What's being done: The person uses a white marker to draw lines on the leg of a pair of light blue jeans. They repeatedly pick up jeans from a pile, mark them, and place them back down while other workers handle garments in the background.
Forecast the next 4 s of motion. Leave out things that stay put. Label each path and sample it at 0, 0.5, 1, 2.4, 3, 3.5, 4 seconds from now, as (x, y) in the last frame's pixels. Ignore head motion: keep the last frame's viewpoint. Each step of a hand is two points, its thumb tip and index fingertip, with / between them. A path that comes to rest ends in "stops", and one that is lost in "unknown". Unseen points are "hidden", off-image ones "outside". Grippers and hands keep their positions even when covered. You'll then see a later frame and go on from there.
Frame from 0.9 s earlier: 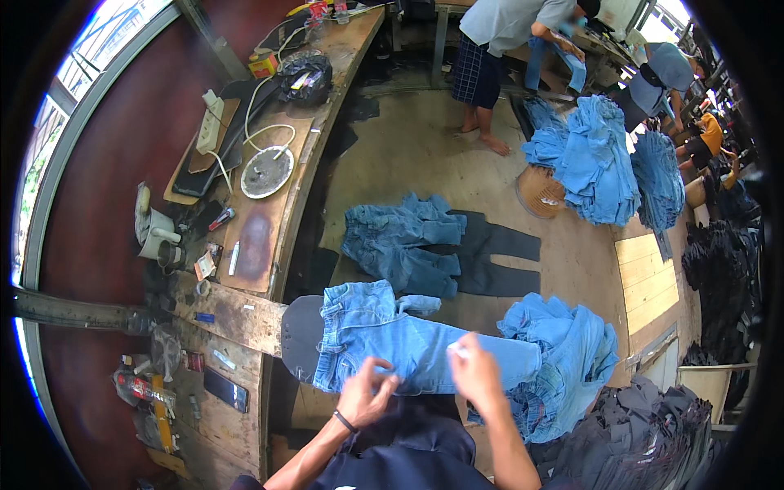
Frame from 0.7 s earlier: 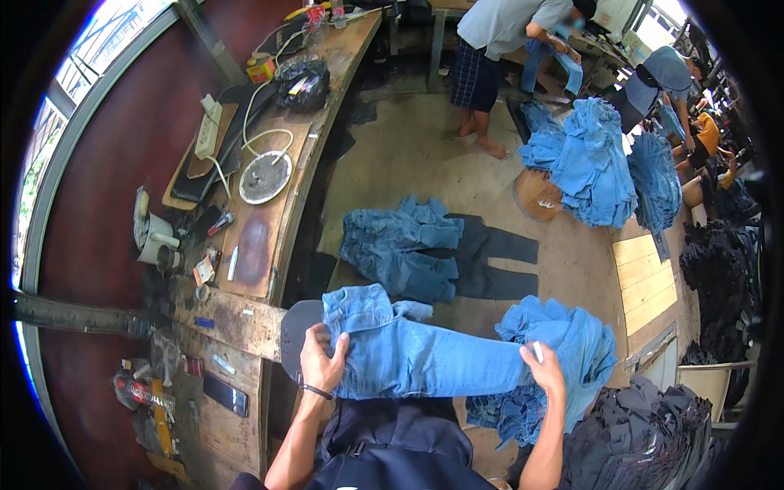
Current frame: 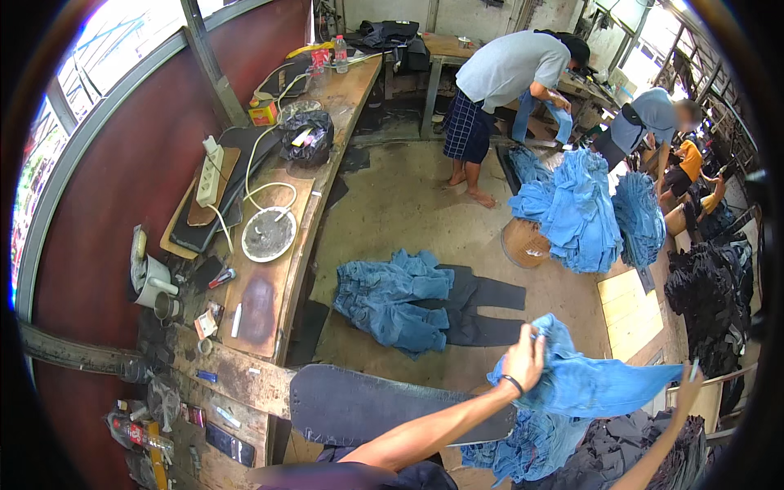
light blue jeans: (582, 380) (390, 304) stops
light blue jeans: hidden (552, 388) (559, 404) (412, 409) (404, 411) stops
white marker: (695, 369) (558, 390) (568, 441) (452, 424) (391, 416) stops
left hand: (538, 338)/(530, 335) (380, 316)/(370, 305) (524, 471)/(518, 455) (398, 417)/(398, 384) (403, 392)/(393, 388) stops
right hand: (686, 363)/(687, 368) (553, 387)/(556, 389) (562, 430)/(558, 439) (445, 425)/(456, 412) (390, 411)/(397, 397) stops

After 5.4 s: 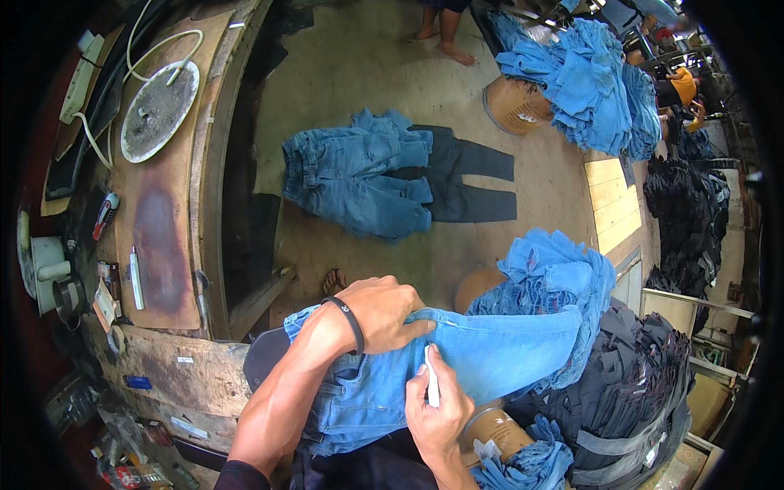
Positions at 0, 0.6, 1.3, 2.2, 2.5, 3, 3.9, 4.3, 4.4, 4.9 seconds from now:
white marker: (431, 376) (435, 383) (429, 388) (431, 382) (430, 382) (433, 384) (436, 383) (436, 390) (436, 382) (480, 395)
left hand: (430, 327)/(406, 324) (429, 328)/(404, 325) (436, 336)/(408, 321) (437, 329)/(411, 323) (437, 330)/(410, 323) (437, 330)/(409, 323) (436, 329)/(409, 322) (434, 329)/(407, 322) (434, 329)/(407, 323) (435, 339)/(419, 308)
right hand: (425, 371)/(433, 350) (424, 374)/(434, 353) (421, 376)/(435, 357) (424, 378)/(435, 357) (423, 379)/(433, 358) (425, 378)/(435, 358) (426, 380)/(437, 360) (425, 380)/(436, 361) (425, 381)/(436, 361) (472, 389)/(489, 368)

